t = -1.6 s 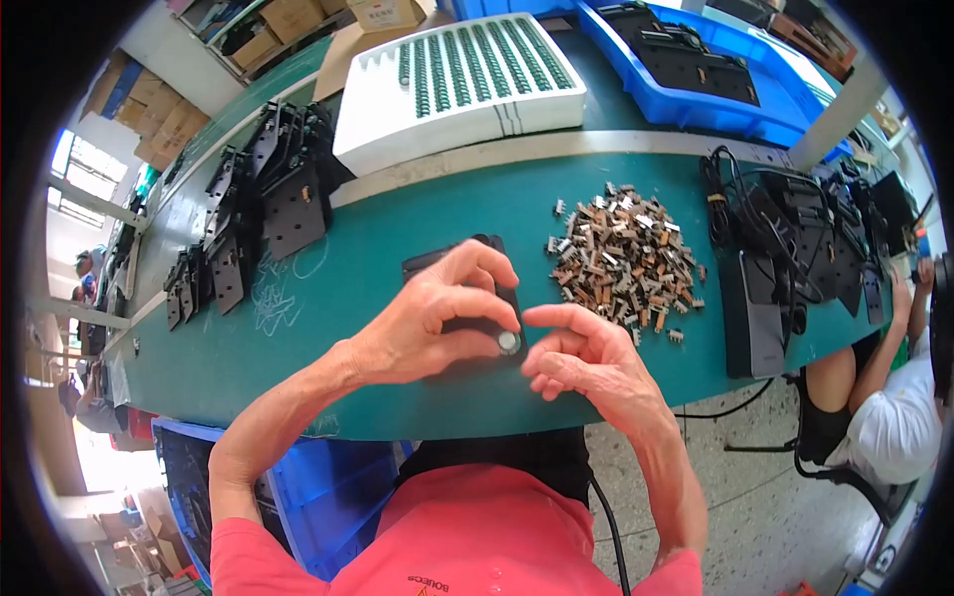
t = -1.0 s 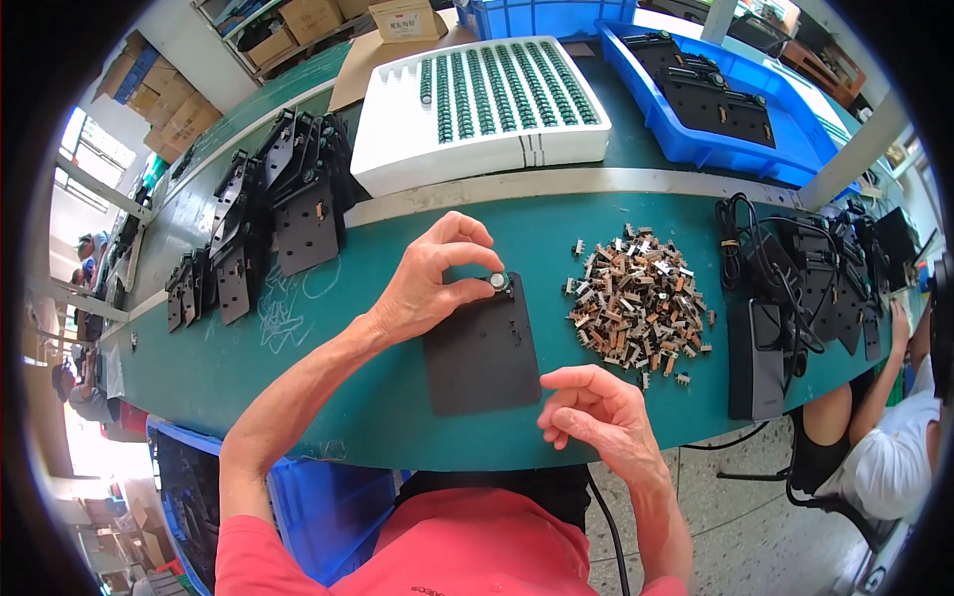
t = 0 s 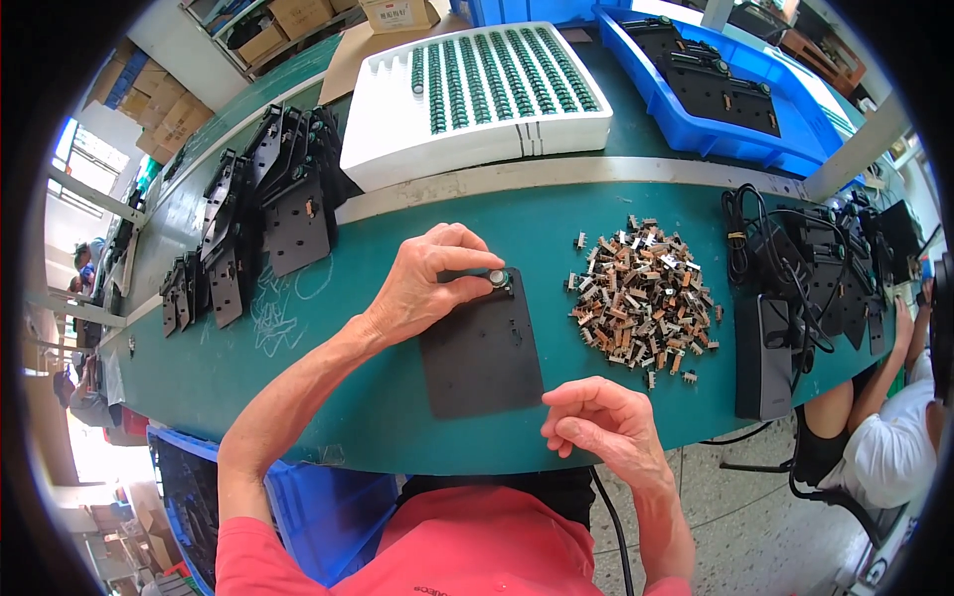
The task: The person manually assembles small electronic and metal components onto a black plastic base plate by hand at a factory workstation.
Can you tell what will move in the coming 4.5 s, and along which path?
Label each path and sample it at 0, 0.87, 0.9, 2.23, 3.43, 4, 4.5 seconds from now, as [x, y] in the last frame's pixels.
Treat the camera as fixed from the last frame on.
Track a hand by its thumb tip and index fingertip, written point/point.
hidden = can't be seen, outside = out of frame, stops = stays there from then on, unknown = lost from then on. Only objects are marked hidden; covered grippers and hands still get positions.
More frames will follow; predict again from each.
small metal slide switch: hidden [568, 279] [568, 279] [542, 402] [510, 328] stops
left hand: [480, 292]/[499, 267] [544, 289]/[563, 264] [547, 289]/[564, 265] [529, 413]/[548, 394] [499, 338]/[504, 317] [497, 338]/[504, 317] [497, 346]/[506, 321]
right hand: [560, 424]/[546, 399] [538, 422]/[527, 408] [537, 422]/[527, 408] [545, 413]/[556, 377] [543, 406]/[544, 389] stops

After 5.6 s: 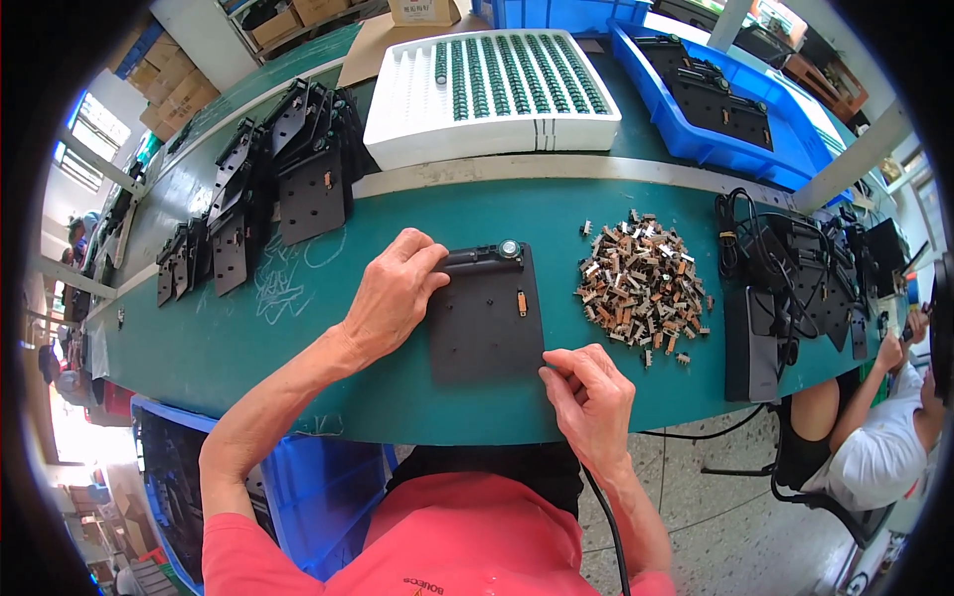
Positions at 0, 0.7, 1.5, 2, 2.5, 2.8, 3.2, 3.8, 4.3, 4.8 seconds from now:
black plastic base plate: [484, 313] [529, 92] [744, 93] [752, 120] stops
round green and silver component: [508, 249] [590, 14] [784, 70] [798, 103] [810, 117] [810, 117] [810, 117] hidden hidden hidden
small metal slide switch: [522, 302] [675, 53] [825, 112] [816, 134] [816, 142] [816, 142] [816, 142] hidden hidden hidden
black plastic base plate: hidden hidden hidden hidden hidden hidden hidden hidden [233, 578] [211, 560]
left hand: [441, 279]/[443, 256] [460, 58]/[460, 39] [709, 54]/[699, 45] [728, 82]/[718, 71] [722, 80]/[714, 72] [723, 93]/[719, 82] [727, 105]/[725, 89] [283, 219]/[270, 162] [219, 583]/[208, 586] [195, 558]/[183, 558]
right hand: [547, 375]/[552, 361] [561, 409]/[563, 397] [547, 422]/[553, 408] [551, 425]/[556, 417] [551, 431]/[559, 424] [551, 431]/[559, 423] [557, 427]/[559, 413] [594, 406]/[591, 390] [613, 379]/[613, 366] [625, 377]/[619, 364]

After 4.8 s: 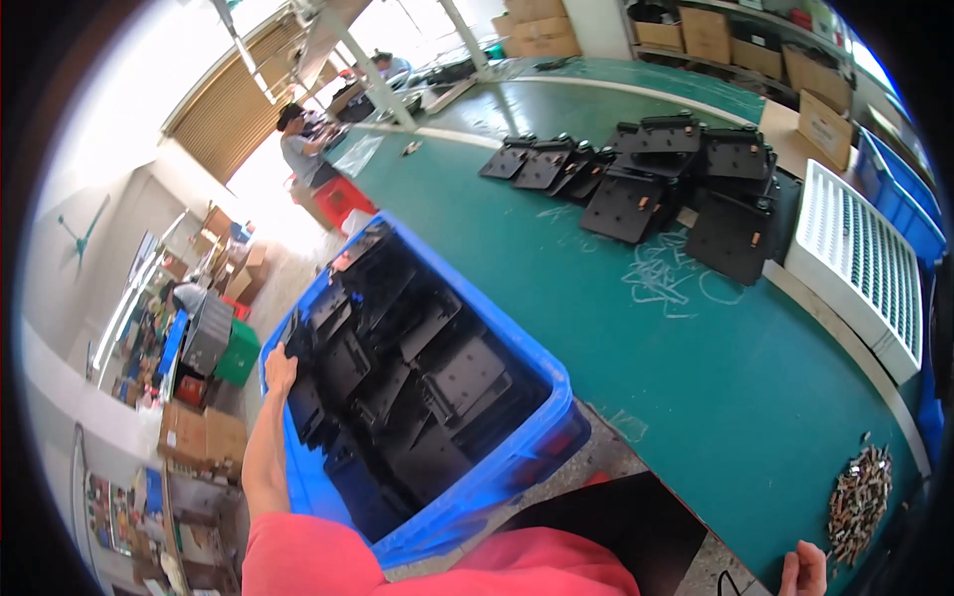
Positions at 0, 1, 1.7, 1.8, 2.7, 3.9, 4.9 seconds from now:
black plastic base plate: [303, 372] [746, 354] [800, 456] stops
round green and silver component: hidden hidden hidden hidden hidden [843, 469] [786, 517]
left hand: [291, 357]/[279, 346] [682, 337]/[665, 350] [733, 430]/[752, 401] [726, 421]/[751, 393] [827, 226]/[833, 226] [842, 463]/[844, 455] [768, 518]/[798, 523]
right hand: [797, 556]/[800, 544] [789, 539]/[805, 514] [772, 505]/[803, 481] [765, 503]/[806, 478] [764, 526]/[791, 502] [833, 488]/[842, 465] [794, 525]/[814, 473]

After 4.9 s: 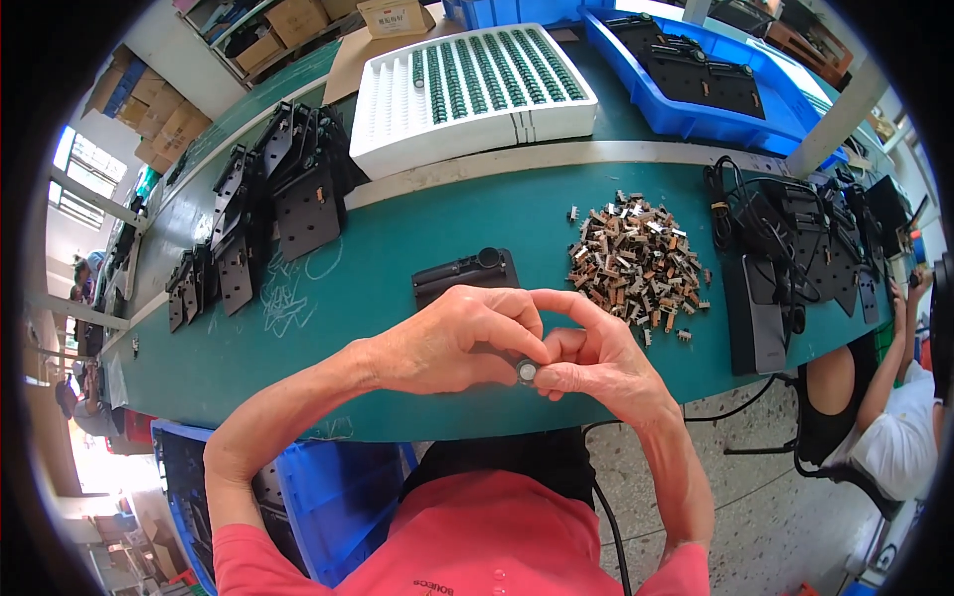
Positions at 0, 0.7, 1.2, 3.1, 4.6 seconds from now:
round green and silver component: [526, 371] [475, 241] [488, 258] hidden [488, 256]
left hand: [508, 389]/[545, 363] [468, 256]/[471, 233] [481, 272]/[482, 250] [568, 285]/[568, 278] [539, 337]/[542, 328]
right hand: [537, 373]/[528, 304] [539, 368]/[531, 328] [538, 374]/[530, 341] [522, 396]/[524, 385] [542, 358]/[546, 332]

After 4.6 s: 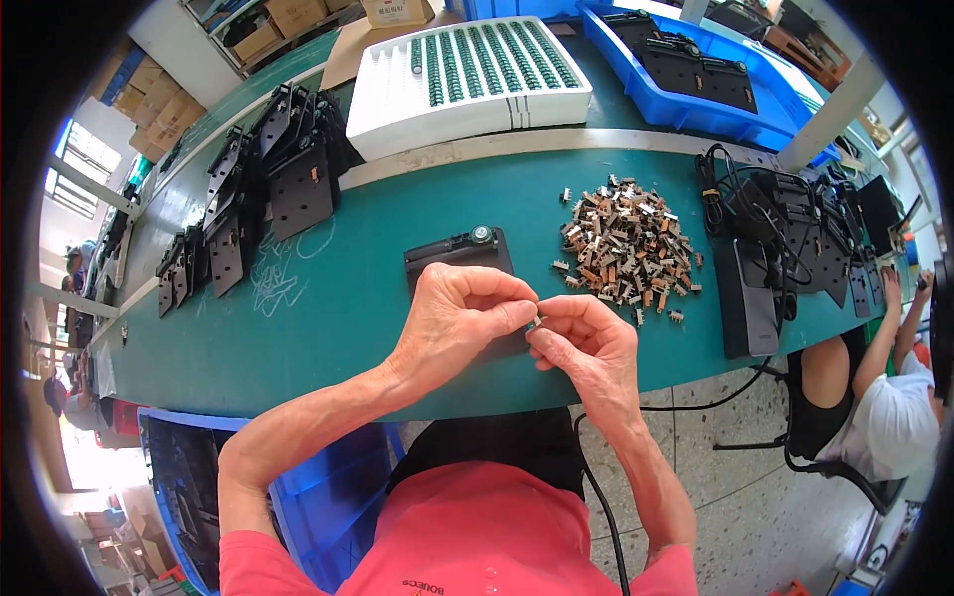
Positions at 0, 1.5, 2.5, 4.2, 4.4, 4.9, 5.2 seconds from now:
black plastic base plate: [461, 283] [461, 283] [461, 283] [464, 297] [468, 303] [474, 313] [442, 254]
round green and silver component: [481, 234] [481, 234] [481, 234] [478, 227] [484, 233] [492, 240] [449, 173]
small metal slide switch: [535, 319] [494, 286] [498, 286] [503, 278] [508, 289] [516, 298] [476, 233]
left hand: [533, 314]/[536, 305] [483, 300]/[493, 272] [484, 303]/[497, 273] [427, 268]/[425, 244] [428, 275]/[427, 249] [432, 281]/[433, 252] [390, 226]/[389, 201]
right hand: [535, 336]/[539, 311] [528, 355]/[532, 337] [530, 351]/[532, 337] [537, 347]/[537, 326] [537, 345]/[538, 311] [538, 338]/[540, 292] [553, 363]/[556, 342]

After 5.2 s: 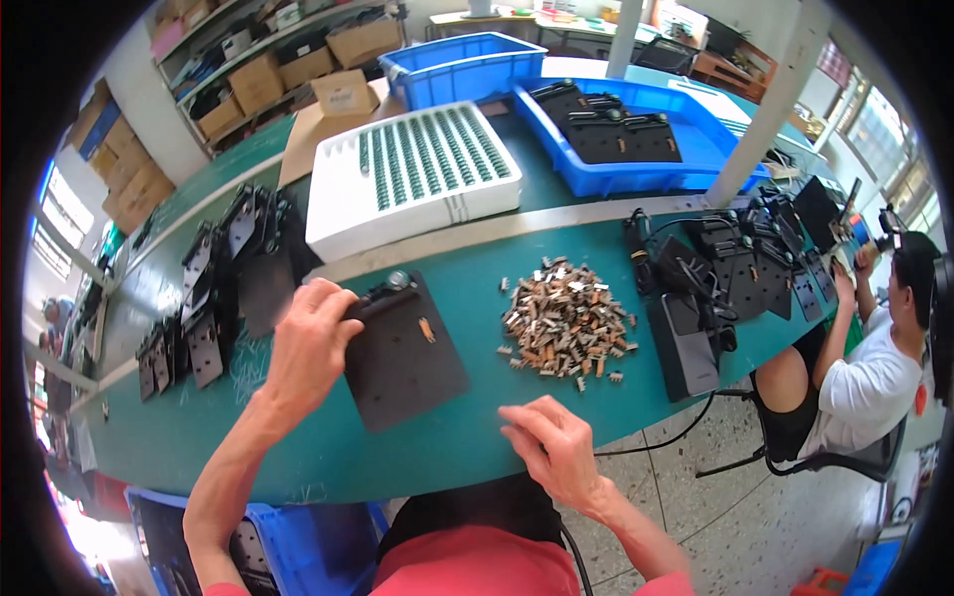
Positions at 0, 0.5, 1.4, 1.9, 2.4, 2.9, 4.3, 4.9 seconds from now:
black plastic base plate: [400, 350] [508, 137] [645, 130] [652, 136] stops
round green and silver component: [398, 279] [511, 76] [651, 94] [667, 115] hidden hidden hidden hidden
small metal slide switch: [426, 329] [540, 109] [662, 122] [675, 144] hidden hidden hidden hidden
black plastic base plate: hidden hidden hidden hidden hidden outside [102, 501] [443, 382]
left hand: [353, 326]/[350, 305] [461, 106]/[454, 97] [618, 104]/[616, 95] [640, 126]/[634, 114] [494, 151]/[505, 130] outside [105, 538]/[101, 525] [408, 401]/[419, 383]
right hand: [509, 432]/[508, 415] [508, 443]/[505, 425] [510, 457]/[509, 441] [514, 456]/[514, 440] [539, 438]/[537, 420] [556, 414]/[553, 402] [529, 413]/[527, 402] [488, 413]/[488, 373]

